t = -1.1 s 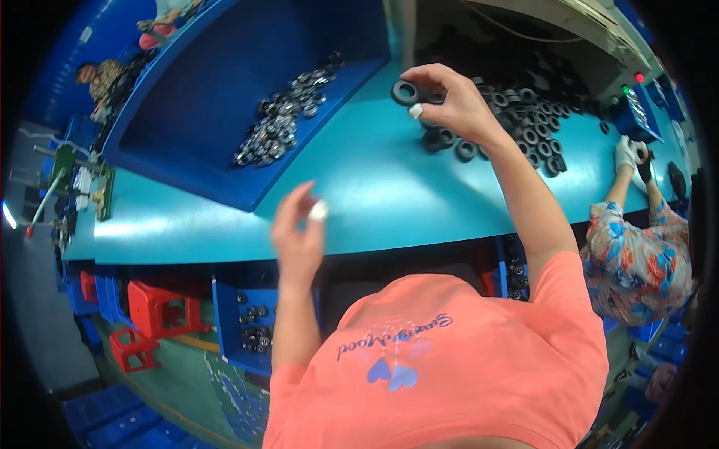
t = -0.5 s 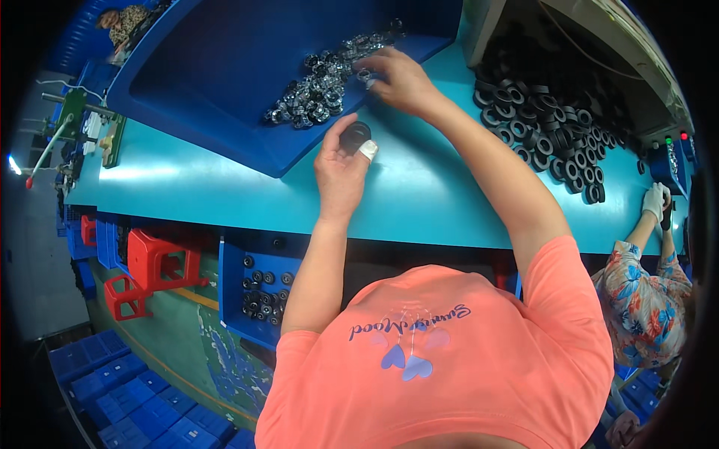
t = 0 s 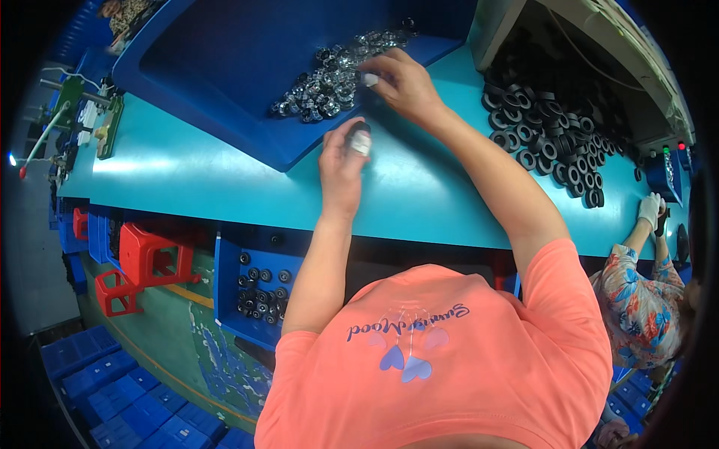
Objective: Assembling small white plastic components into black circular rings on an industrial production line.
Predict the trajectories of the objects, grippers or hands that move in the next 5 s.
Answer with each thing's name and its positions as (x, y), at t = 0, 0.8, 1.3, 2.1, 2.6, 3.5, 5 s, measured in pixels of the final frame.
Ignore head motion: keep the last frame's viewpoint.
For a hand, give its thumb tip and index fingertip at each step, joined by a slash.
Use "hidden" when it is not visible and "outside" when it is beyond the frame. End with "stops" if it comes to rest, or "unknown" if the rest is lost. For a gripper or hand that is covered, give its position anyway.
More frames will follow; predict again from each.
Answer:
black rubber ring: (358, 135) (358, 135) (362, 135) (375, 139) (370, 143) (378, 140) (383, 146)
shiny chrome wheel hub: (366, 76) (393, 129) (389, 135) (386, 140) (370, 146) hidden (385, 147)
left hand: (362, 135)/(358, 121) (331, 129)/(363, 121) (336, 130)/(366, 123) (382, 141)/(382, 125) (374, 141)/(375, 130) (378, 144)/(380, 124) (402, 162)/(390, 131)
right hand: (371, 81)/(363, 69) (393, 143)/(385, 120) (390, 149)/(387, 128) (398, 150)/(394, 135) (386, 154)/(377, 140) (395, 145)/(386, 134) (399, 136)/(386, 132)

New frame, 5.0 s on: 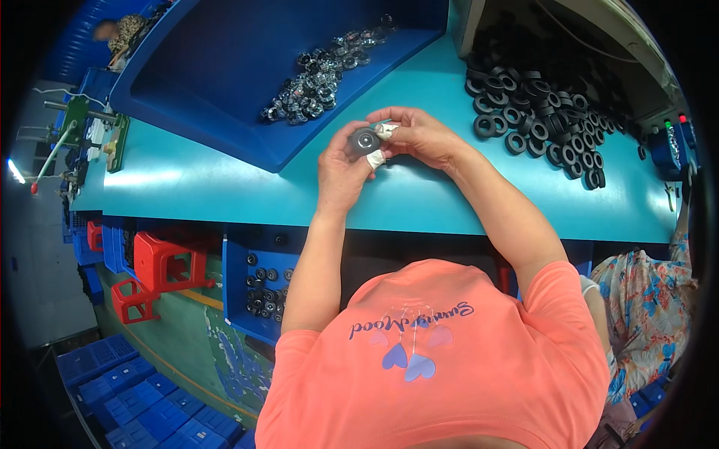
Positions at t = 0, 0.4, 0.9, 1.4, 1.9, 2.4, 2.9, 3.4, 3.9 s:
black rubber ring: (364, 140) (319, 181) hidden hidden hidden hidden hidden hidden hidden
shiny chrome wheel hub: (365, 140) (321, 180) hidden hidden hidden hidden hidden hidden hidden
black rubber ring: hidden hidden hidden (416, 95) (343, 145) (346, 146) (348, 147) (356, 149) (357, 148)
shiny chrome wheel hub: hidden hidden hidden hidden hidden hidden (364, 96) (366, 137) (366, 152)
left hand: (383, 154)/(370, 125) (344, 184)/(313, 159) (256, 264)/(246, 252) (387, 138)/(394, 117) (322, 148)/(344, 126) (324, 147)/(348, 127) (326, 147)/(349, 128) (340, 152)/(354, 131) (360, 154)/(362, 136)
right hand: (377, 129)/(368, 126) (388, 125)/(384, 117) (509, 53)/(507, 44) (430, 117)/(428, 100) (341, 98)/(328, 81) (334, 94)/(328, 82) (371, 103)/(360, 86) (372, 147)/(364, 127) (378, 158)/(367, 144)

